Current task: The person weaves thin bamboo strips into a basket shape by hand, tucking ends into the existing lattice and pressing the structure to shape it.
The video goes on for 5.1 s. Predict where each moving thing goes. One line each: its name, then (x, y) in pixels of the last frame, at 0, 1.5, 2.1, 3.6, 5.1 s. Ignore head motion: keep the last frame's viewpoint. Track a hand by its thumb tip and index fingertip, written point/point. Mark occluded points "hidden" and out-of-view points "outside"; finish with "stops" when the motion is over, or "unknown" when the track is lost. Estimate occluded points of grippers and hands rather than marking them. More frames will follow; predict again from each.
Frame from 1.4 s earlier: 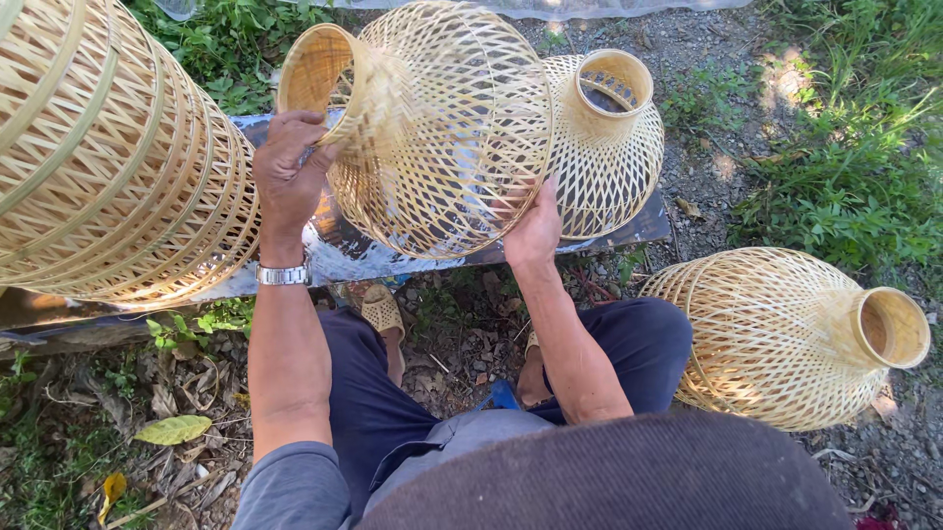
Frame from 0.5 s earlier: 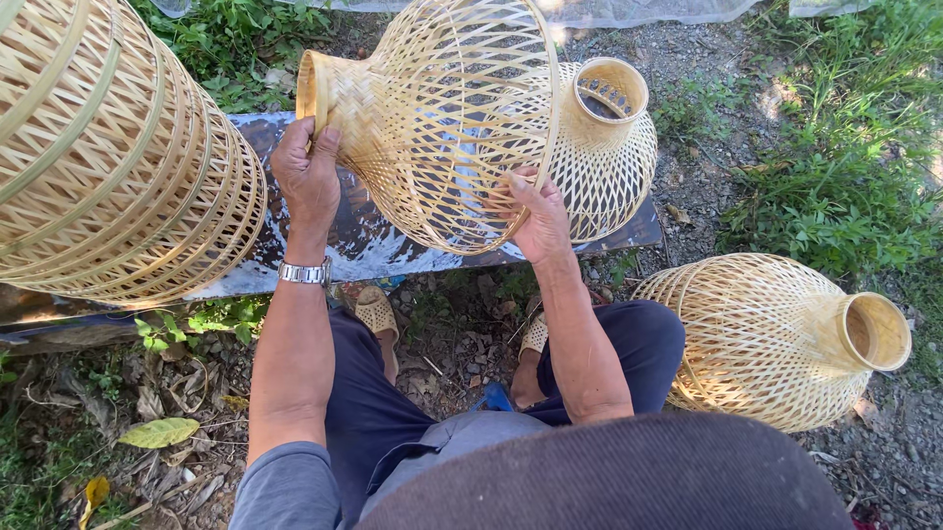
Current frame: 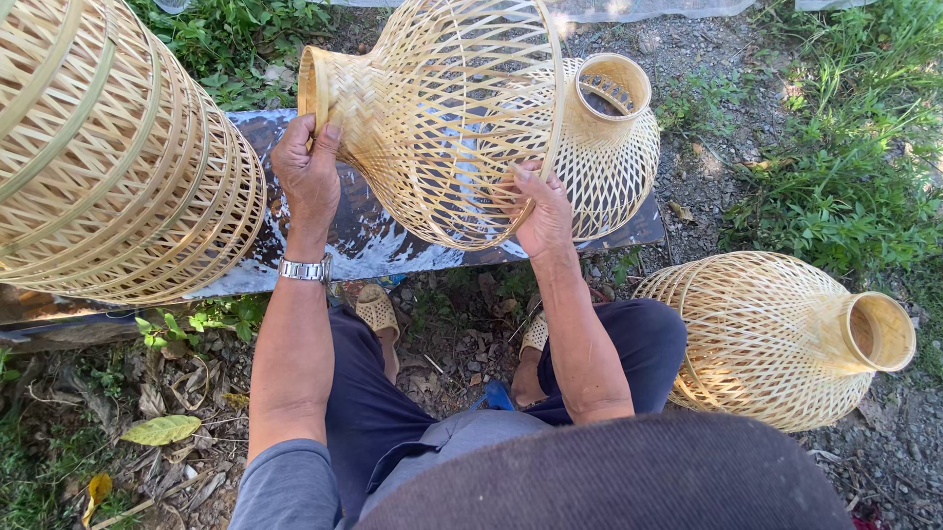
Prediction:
woven bamboo lampshade basket: (448, 121) (441, 93) (418, 120) stops
left hand: (335, 124)/(333, 128) (304, 121)/(308, 119) (307, 111)/(312, 121) (300, 104)/(303, 113) (302, 104)/(306, 113)
right hand: (521, 174)/(527, 168) (506, 216)/(501, 198) (486, 189)/(520, 137) (484, 177)/(502, 156) (506, 147)/(529, 147)

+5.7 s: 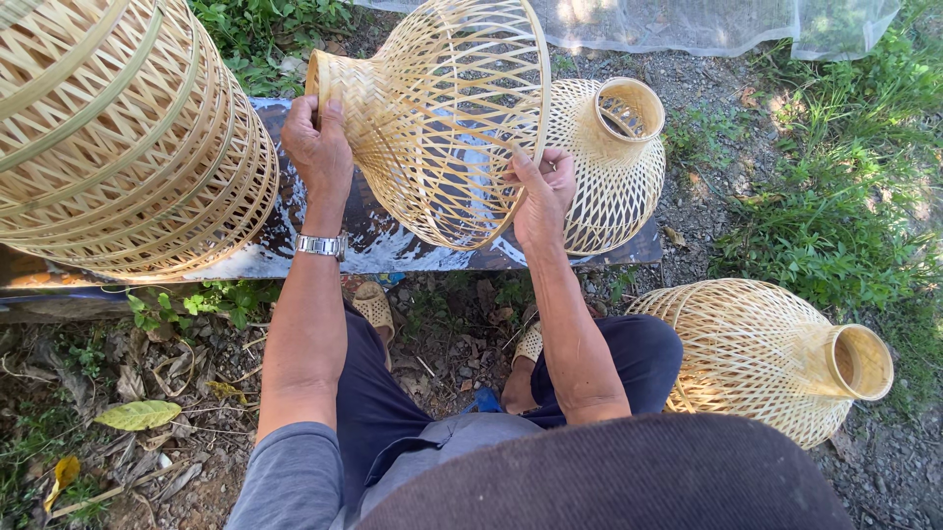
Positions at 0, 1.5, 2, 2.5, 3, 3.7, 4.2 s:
woven bamboo lampshade basket: (445, 121) (435, 120) (433, 120) (433, 116) (430, 84) (410, 134) (378, 175)
left hand: (334, 96)/(331, 106) (325, 95)/(325, 108) (324, 96)/(324, 107) (322, 98)/(324, 110) (322, 96)/(316, 102) (415, 141)/(419, 135) (397, 152)/(404, 137)
right hand: (521, 155)/(541, 151) (500, 172)/(520, 137) (503, 173)/(525, 156) (505, 171)/(520, 157) (523, 201)/(532, 180) (477, 196)/(483, 157) (458, 189)/(462, 154)

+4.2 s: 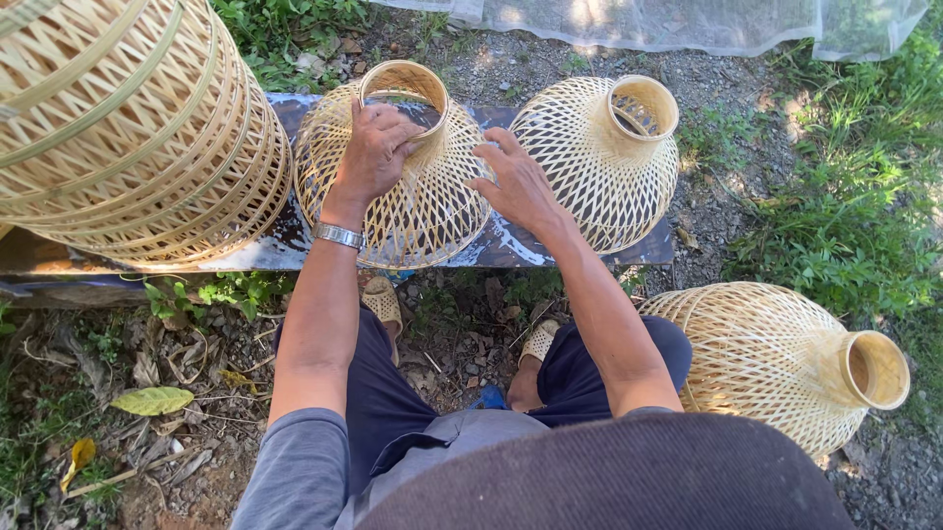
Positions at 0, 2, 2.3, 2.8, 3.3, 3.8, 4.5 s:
woven bamboo lampshade basket: (395, 169) (929, 320) (808, 351) (787, 359) (799, 365) stops
woven bamboo lampshade basket: (597, 163) (597, 163) (597, 163) (597, 163) (597, 163) (599, 169) (475, 176)
left hand: (413, 149)/(421, 134) (368, 137)/(370, 117) (381, 142)/(383, 127) (392, 155)/(397, 139) (433, 158)/(430, 147) (438, 163)/(439, 145) (481, 162)/(485, 118)
right hand: (472, 186)/(478, 152) outside (875, 352)/(879, 367) (835, 368)/(850, 376) (747, 271)/(780, 253) (607, 145)/(620, 142) (493, 164)/(497, 141)

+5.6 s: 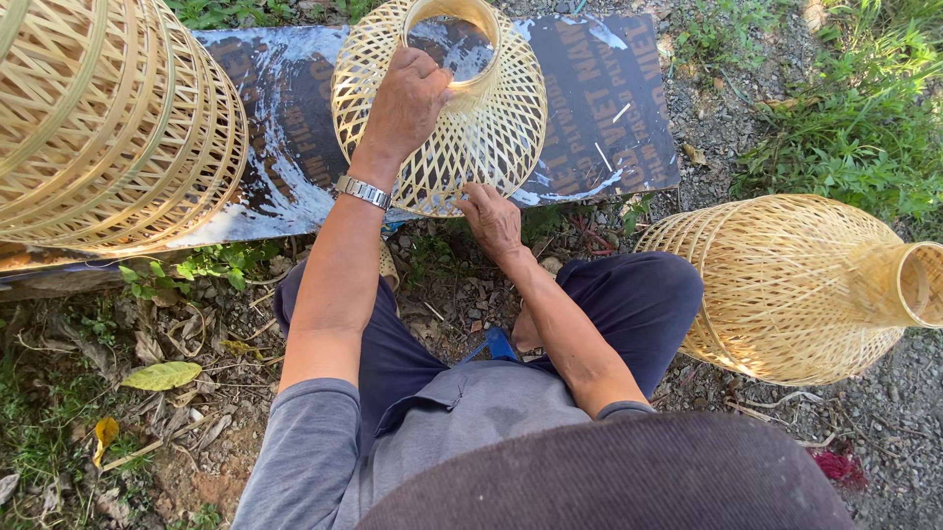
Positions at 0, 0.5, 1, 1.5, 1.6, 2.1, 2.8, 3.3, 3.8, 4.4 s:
left hand: (450, 96)/(447, 82) (452, 94)/(448, 82) (438, 164)/(438, 159) (437, 191)/(431, 186) (438, 192)/(432, 185) (439, 187)/(434, 185) (442, 184)/(436, 185) (442, 184)/(436, 185) (443, 192)/(437, 184) (445, 193)/(440, 184)
right hand: (459, 203)/(467, 190) (460, 200)/(468, 194) (460, 202)/(466, 187) (471, 199)/(472, 180) (472, 199)/(473, 180) (472, 199)/(473, 179) (468, 198)/(474, 177) (462, 195)/(465, 182) (489, 196)/(495, 181) (486, 184)/(490, 174)

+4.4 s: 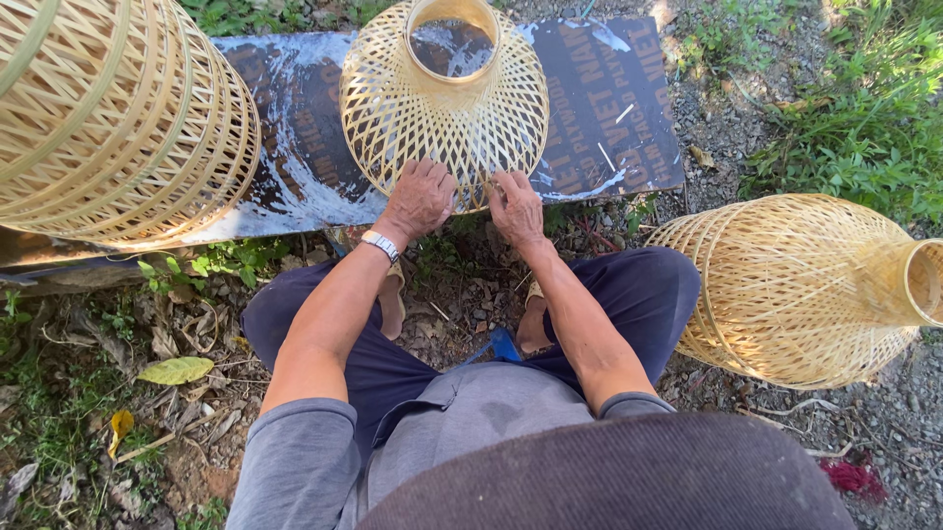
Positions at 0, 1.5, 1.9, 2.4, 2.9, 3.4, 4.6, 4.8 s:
woven bamboo lampshade basket: (445, 106) (440, 106) (441, 104) (440, 106) (444, 110) (430, 99) (392, 124) (389, 127)
left hand: (449, 198)/(445, 189) (450, 198)/(443, 190) (450, 198)/(443, 191) (431, 184)/(430, 178) (455, 116)/(453, 60) (452, 82)/(454, 65) (380, 20)/(371, 15) (379, 16)/(370, 18)
right hand: (490, 189)/(494, 180) (458, 202)/(460, 189) (457, 199)/(459, 189) (464, 205)/(468, 191) (447, 196)/(448, 189) (456, 197)/(449, 187) (411, 225)/(421, 182) (405, 231)/(415, 188)

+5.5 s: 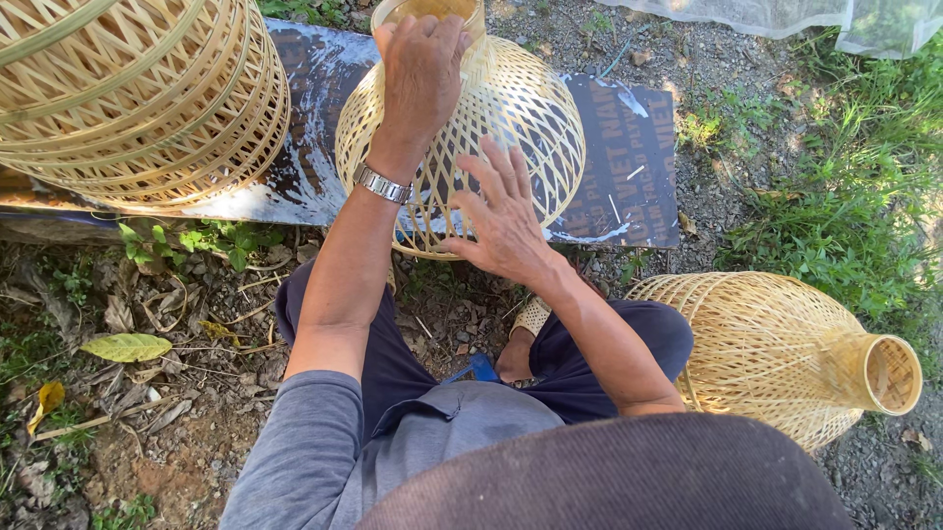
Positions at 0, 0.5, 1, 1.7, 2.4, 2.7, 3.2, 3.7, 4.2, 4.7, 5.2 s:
left hand: (470, 34)/(458, 38) (474, 35)/(463, 40) (469, 28)/(455, 35) (465, 36)/(456, 35) (483, 59)/(475, 52) (492, 63)/(472, 65) (493, 66)/(479, 65) (492, 68)/(480, 66) (491, 63)/(481, 64) (492, 64)/(484, 57) (486, 59)/(480, 47)
right hand: (444, 245)/(460, 206) (438, 241)/(446, 211) (451, 245)/(476, 198) (528, 205)/(537, 191) (517, 228)/(504, 204) (516, 228)/(504, 206) (516, 229)/(508, 206) (514, 231)/(510, 219) (518, 230)/(510, 212) (514, 223)/(512, 210) (545, 221)/(549, 199)

